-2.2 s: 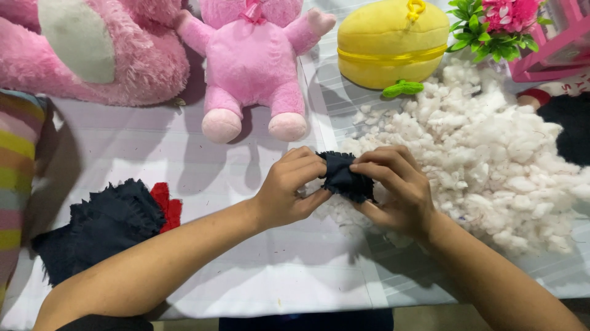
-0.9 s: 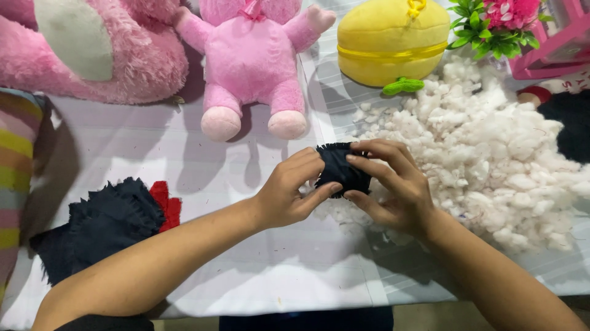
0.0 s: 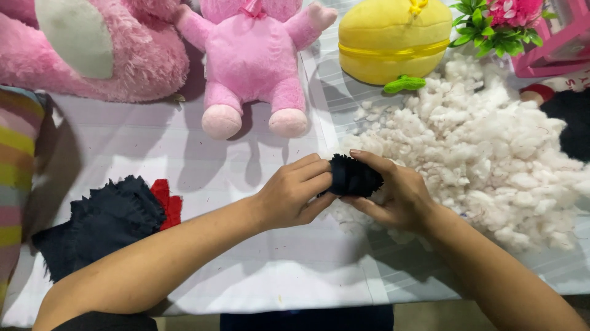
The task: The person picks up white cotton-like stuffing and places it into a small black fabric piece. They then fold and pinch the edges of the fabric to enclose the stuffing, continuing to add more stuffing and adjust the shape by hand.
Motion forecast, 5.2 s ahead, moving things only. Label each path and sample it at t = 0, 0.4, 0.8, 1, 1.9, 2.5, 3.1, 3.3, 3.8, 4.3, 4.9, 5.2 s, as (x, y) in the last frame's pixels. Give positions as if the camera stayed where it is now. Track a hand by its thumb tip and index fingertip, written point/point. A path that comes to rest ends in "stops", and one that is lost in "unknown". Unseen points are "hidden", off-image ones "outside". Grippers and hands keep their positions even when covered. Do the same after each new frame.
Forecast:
small black fabric piece: (354, 177) (353, 180) (356, 182) (357, 182) (356, 192) (370, 171) (374, 160) (364, 170) (352, 178) (345, 180) (340, 175) (337, 172)
left hand: (338, 190)/(334, 190) (338, 192)/(333, 191) (338, 187)/(339, 188) (341, 184)/(338, 188) (341, 195)/(343, 201) (334, 185)/(333, 179) (336, 180)/(341, 161) (340, 187)/(341, 167) (337, 182)/(332, 182) (345, 193)/(337, 179) (343, 189)/(340, 171) (342, 183)/(338, 167)
right hand: (348, 196)/(355, 153) (358, 198)/(357, 158) (357, 195)/(355, 158) (357, 194)/(354, 160) (356, 197)/(343, 170) (373, 181)/(370, 156) (370, 166)/(387, 143) (356, 176)/(366, 151) (346, 188)/(349, 160) (349, 183)/(353, 182) (353, 181)/(349, 179) (350, 182)/(346, 178)

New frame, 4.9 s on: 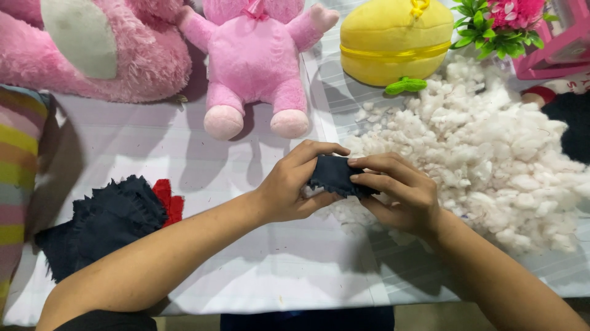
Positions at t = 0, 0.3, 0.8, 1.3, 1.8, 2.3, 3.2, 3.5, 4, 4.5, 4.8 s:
small black fabric piece: (341, 176) (339, 172) (340, 174) (348, 180) (366, 176) (386, 157) (370, 170) (367, 177) (364, 179) (354, 181) (354, 181)
left hand: (344, 190)/(341, 171) (343, 184)/(339, 168) (342, 185)/(341, 172) (345, 193)/(340, 178) (341, 188)/(333, 181) (326, 182)/(343, 177) (331, 172)/(342, 162) (346, 197)/(347, 177) (346, 192)/(350, 181) (338, 189)/(337, 189) (342, 192)/(337, 187)
right hand: (354, 181)/(350, 179) (352, 182)/(348, 179) (354, 183)/(350, 181) (352, 187)/(359, 186) (356, 176)/(382, 182) (398, 159)/(414, 149) (381, 171)/(394, 156) (371, 178)/(375, 164) (364, 177)/(368, 162) (358, 181)/(357, 168) (355, 179)/(359, 168)

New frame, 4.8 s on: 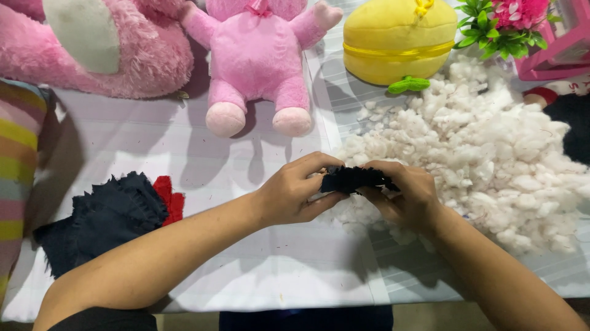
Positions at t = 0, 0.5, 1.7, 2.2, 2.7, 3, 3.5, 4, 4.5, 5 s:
left hand: (344, 190)/(340, 186) (348, 193)/(335, 188) (333, 191)/(350, 179) (346, 192)/(350, 176) (348, 200)/(350, 187) (346, 194)/(343, 185) (346, 195)/(336, 193) (348, 195)/(337, 187) (349, 207)/(337, 200) (344, 200)/(331, 202)
right hand: (358, 178)/(362, 167) (363, 179)/(368, 162) (377, 193)/(384, 167) (372, 184)/(375, 171) (366, 185)/(364, 171) (364, 186)/(366, 164) (361, 193)/(364, 162) (375, 192)/(381, 164) (368, 194)/(373, 163) (374, 192)/(369, 169)

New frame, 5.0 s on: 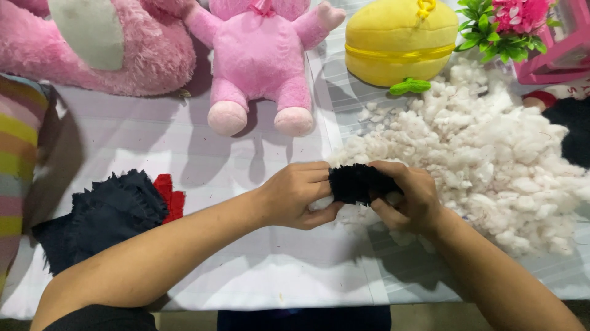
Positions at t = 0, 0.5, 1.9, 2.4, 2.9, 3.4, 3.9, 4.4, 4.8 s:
small black fabric piece: (362, 184) (362, 186) (389, 160) (366, 176) (353, 174) (349, 176) (347, 184) stops
left hand: (345, 200)/(332, 202) (343, 192)/(331, 198) (348, 187)/(355, 175) (350, 191)/(350, 175) (334, 178)/(345, 181) (344, 184)/(342, 183) (347, 191)/(345, 186) (345, 188)/(340, 190) (345, 192)/(330, 191)
right hand: (375, 193)/(370, 169) (374, 192)/(366, 169) (393, 168)/(427, 148) (363, 171)/(371, 159) (373, 170)/(378, 164) (372, 170)/(375, 166) (371, 175)/(364, 176) (368, 172)/(365, 174) (372, 171)/(369, 171)

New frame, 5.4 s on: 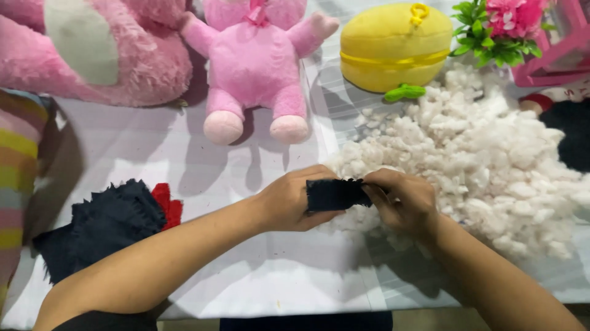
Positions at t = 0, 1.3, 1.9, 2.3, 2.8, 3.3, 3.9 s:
small black fabric piece: (337, 194) (332, 190) (334, 193) (338, 196) (346, 187) (360, 186) (376, 174)
left hand: (343, 202)/(341, 198) (340, 198)/(330, 201) (341, 202)/(332, 203) (343, 204)/(336, 204) (343, 205)/(333, 198) (330, 203)/(329, 195) (328, 195)/(343, 183)
right hand: (366, 180)/(361, 181) (353, 192)/(353, 190) (353, 194)/(352, 192) (357, 197)/(358, 195) (356, 185)/(362, 193) (369, 178)/(367, 183) (402, 168)/(398, 175)

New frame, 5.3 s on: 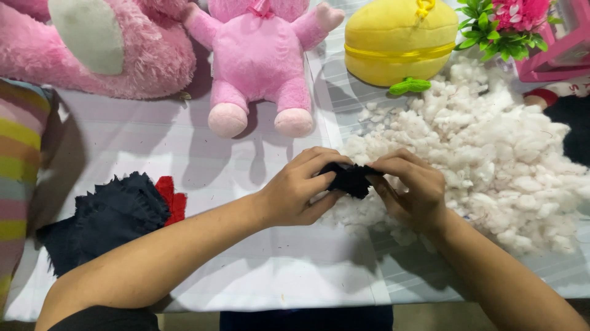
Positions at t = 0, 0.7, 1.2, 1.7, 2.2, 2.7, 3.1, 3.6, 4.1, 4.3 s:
small black fabric piece: (350, 177) (363, 168) (358, 165) (351, 166) (351, 170) (380, 180) (377, 154) (344, 178) (363, 163) (364, 161)
left hand: (346, 186)/(339, 183) (341, 183)/(339, 185) (336, 177)/(336, 173) (327, 167)/(332, 143) (325, 167)/(335, 167) (342, 178)/(351, 169) (347, 184)/(352, 166) (340, 175)/(348, 166) (345, 176)/(339, 156) (339, 171)/(337, 159)
right hand: (365, 173)/(367, 165) (389, 161)/(391, 156) (376, 167)/(383, 155) (369, 169)/(371, 169) (378, 164)/(376, 163) (371, 178)/(375, 156) (395, 167)/(378, 150) (355, 177)/(348, 184) (387, 161)/(372, 155) (395, 162)/(371, 153)

